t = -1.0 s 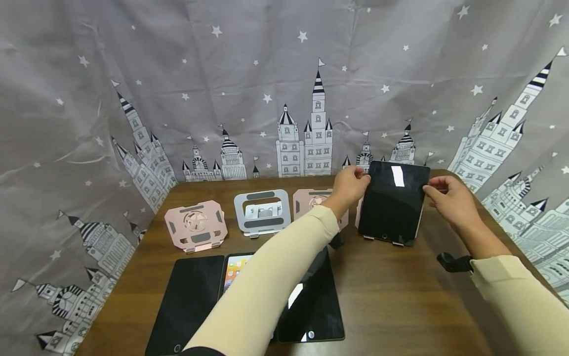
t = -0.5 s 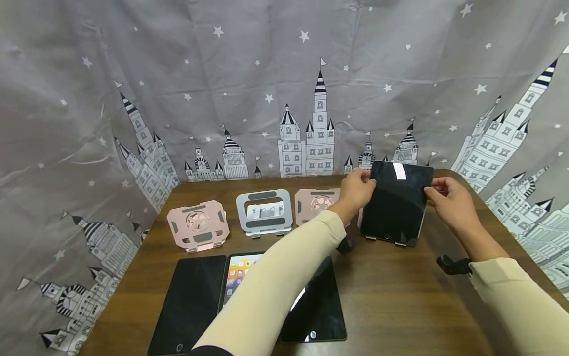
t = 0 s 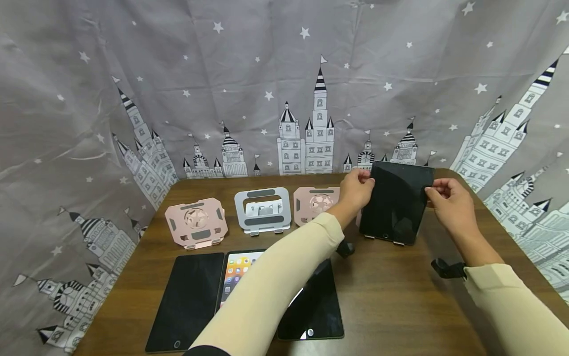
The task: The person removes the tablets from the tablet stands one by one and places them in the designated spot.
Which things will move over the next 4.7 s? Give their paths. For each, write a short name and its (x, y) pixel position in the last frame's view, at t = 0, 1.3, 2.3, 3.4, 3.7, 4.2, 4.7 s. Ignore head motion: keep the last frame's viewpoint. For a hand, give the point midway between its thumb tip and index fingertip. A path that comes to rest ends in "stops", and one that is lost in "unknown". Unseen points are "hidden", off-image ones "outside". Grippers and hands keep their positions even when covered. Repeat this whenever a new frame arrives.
black tablet: (396, 203) (385, 213) (378, 239) (370, 268) (371, 278) (371, 287) (371, 289)
left hand: (374, 177) (360, 189) (352, 211) (339, 240) (337, 252) (334, 262) (333, 264)
right hand: (433, 187) (421, 198) (413, 215) (395, 241) (392, 249) (391, 260) (390, 263)

